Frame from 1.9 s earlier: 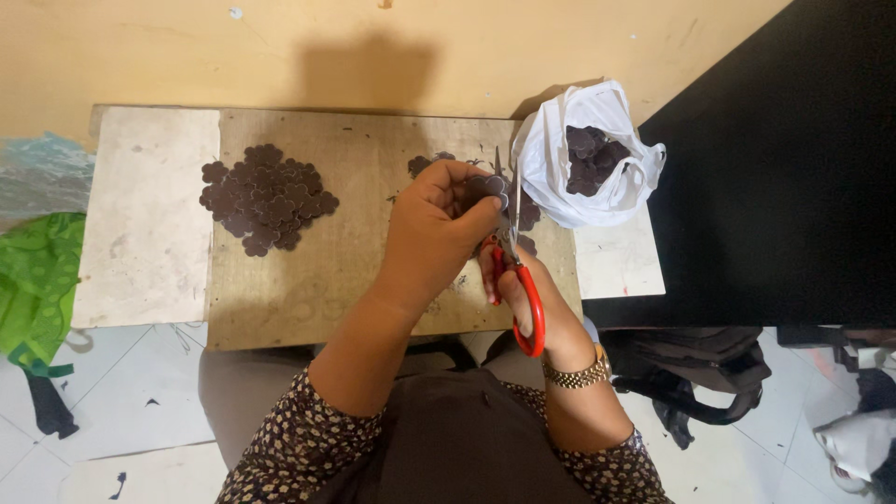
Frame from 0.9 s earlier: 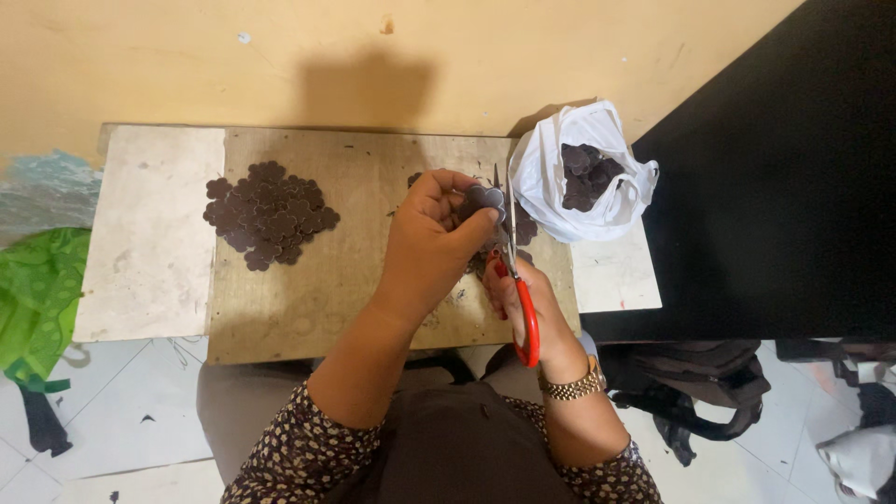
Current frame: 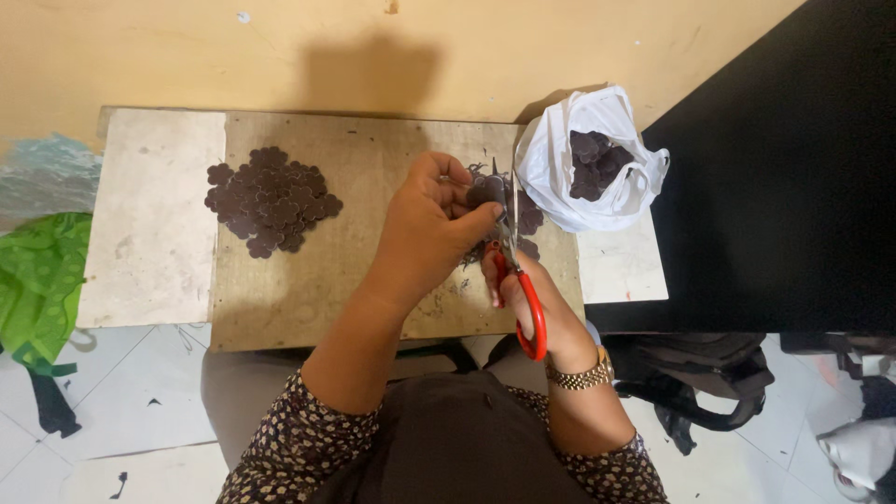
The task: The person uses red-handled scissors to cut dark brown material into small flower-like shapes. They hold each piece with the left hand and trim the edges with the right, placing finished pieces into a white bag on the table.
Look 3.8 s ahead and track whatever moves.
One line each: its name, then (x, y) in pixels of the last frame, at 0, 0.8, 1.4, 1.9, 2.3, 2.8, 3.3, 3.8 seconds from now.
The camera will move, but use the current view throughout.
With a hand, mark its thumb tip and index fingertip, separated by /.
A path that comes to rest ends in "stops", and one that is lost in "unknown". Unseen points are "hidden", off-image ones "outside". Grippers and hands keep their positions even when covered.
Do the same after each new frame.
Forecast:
dark brown flower-shaped piece: (486, 196) (481, 197) (484, 200) (492, 203) (497, 203) stops
left hand: (494, 210)/(468, 183) (483, 204)/(462, 185) (489, 210)/(462, 192) (497, 211)/(475, 191) (500, 212)/(481, 191) stops
right hand: (506, 278)/(494, 285) (501, 273)/(499, 288) (515, 282)/(504, 292) (512, 286)/(496, 292) (515, 286)/(487, 279) (515, 286)/(494, 281) (520, 291)/(494, 282) (512, 287)/(489, 269)

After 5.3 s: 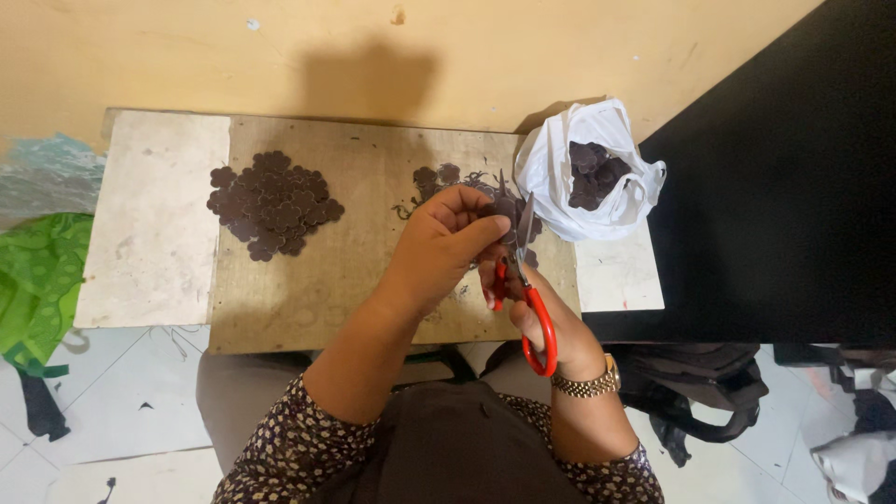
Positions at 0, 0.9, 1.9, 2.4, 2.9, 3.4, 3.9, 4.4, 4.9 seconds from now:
left hand: (498, 223)/(492, 212) (504, 228)/(503, 229) (497, 237)/(496, 234) (497, 233)/(497, 233) (498, 225)/(495, 226) (507, 227)/(504, 228) (516, 233)/(510, 240) (511, 218)/(505, 211) (510, 221)/(509, 226)
right hand: (521, 312)/(479, 263) (520, 305)/(483, 260) (513, 313)/(487, 284) (519, 310)/(487, 279) (523, 304)/(481, 280) (509, 294)/(482, 271) (531, 304)/(485, 269) stops

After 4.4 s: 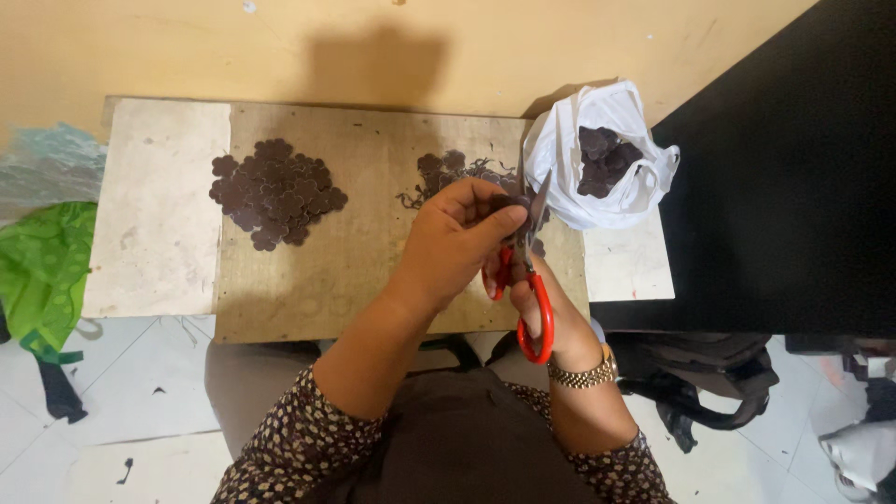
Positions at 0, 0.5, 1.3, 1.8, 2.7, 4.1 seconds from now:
dark brown flower-shaped piece: (511, 211) (513, 212) (516, 207) (507, 204) (495, 196) (481, 187)
left hand: (518, 206)/(511, 199) (516, 210)/(516, 214) (519, 207)/(514, 205) (508, 202)/(508, 202) (501, 195)/(500, 198) (489, 192)/(484, 176)
right hand: (528, 290)/(487, 263) (532, 290)/(487, 261) (532, 278)/(498, 275) (527, 265)/(509, 281) (516, 261)/(504, 279) (508, 256)/(502, 281)

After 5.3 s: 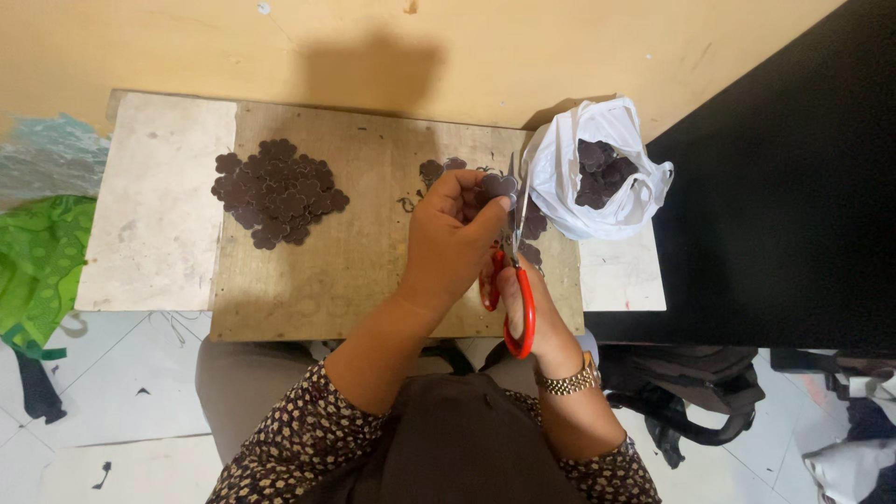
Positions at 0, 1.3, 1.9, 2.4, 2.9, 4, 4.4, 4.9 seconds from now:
left hand: (503, 201)/(496, 187) (496, 200)/(492, 183) (500, 213)/(489, 177) (503, 212)/(481, 175) (504, 217)/(485, 185) (505, 211)/(475, 184) (504, 216)/(475, 188) (500, 218)/(471, 193)
right hand: (508, 272)/(481, 276) (484, 270)/(481, 280) (509, 288)/(486, 276) (515, 291)/(496, 289) (515, 296)/(496, 286) (521, 291)/(499, 283) (518, 299)/(505, 285) (518, 299)/(506, 289)

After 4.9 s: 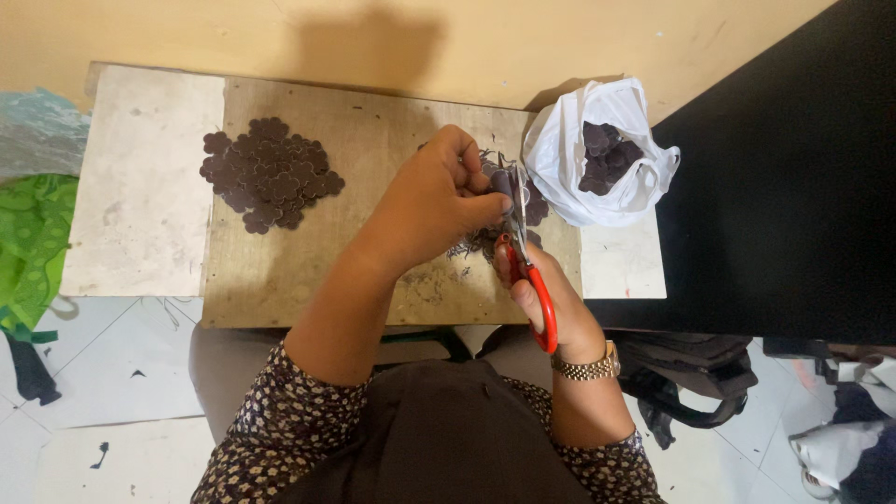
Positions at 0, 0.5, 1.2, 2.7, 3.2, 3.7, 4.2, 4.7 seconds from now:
dark brown flower-shaped piece: (501, 189) (503, 194) (508, 196) (500, 203) (504, 200) (507, 198) (522, 215) (523, 208)
left hand: (503, 204)/(473, 178) (508, 208)/(478, 181) (511, 209)/(500, 188) (503, 214)/(496, 207) (502, 211)/(502, 198) (507, 208)/(504, 193) (521, 227)/(518, 223) (521, 214)/(521, 209)
right hand: (521, 290)/(507, 278) (519, 295)/(496, 276) (522, 301)/(481, 240) (522, 299)/(483, 262) (528, 303)/(485, 264) (528, 298)/(502, 277) (536, 305)/(497, 247) (536, 306)/(493, 253)

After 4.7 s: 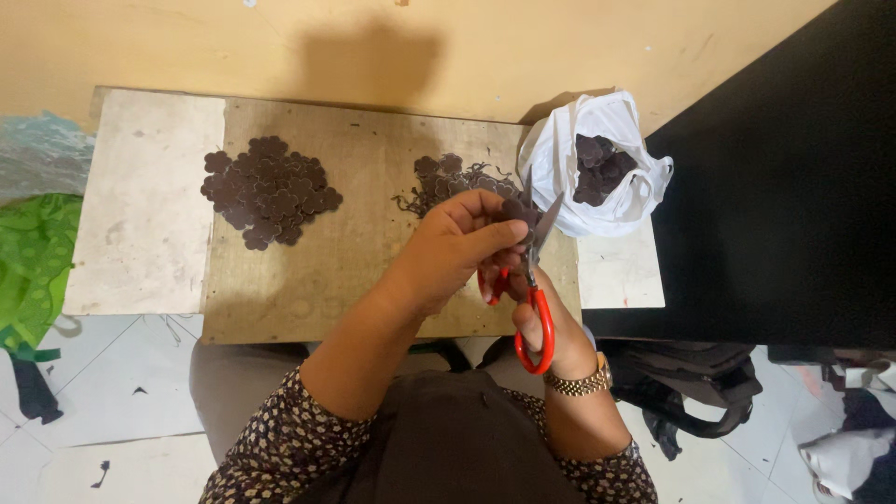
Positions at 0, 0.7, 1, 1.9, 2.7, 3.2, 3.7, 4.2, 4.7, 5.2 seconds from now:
dark brown flower-shaped piece: (517, 221) (513, 224) (511, 218) (497, 224) (507, 216) (502, 217) (494, 215) (486, 217) (483, 215) (479, 208)
left hand: (515, 227)/(515, 222) (512, 229)/(508, 231) (513, 222)/(510, 219) (502, 228)/(499, 225) (510, 214)/(507, 213) (502, 215)/(502, 210) (497, 210)/(495, 211) (493, 212)/(492, 215) (490, 211)/(491, 210) (486, 211)/(484, 207)
right hand: (531, 318)/(489, 266) (534, 294)/(489, 278) (528, 290)/(488, 274) (524, 294)/(489, 292) (521, 276)/(497, 286) (518, 278)/(501, 295) (512, 278)/(499, 296) (510, 283)/(496, 294) (508, 277)/(501, 298) (507, 281)/(503, 303)

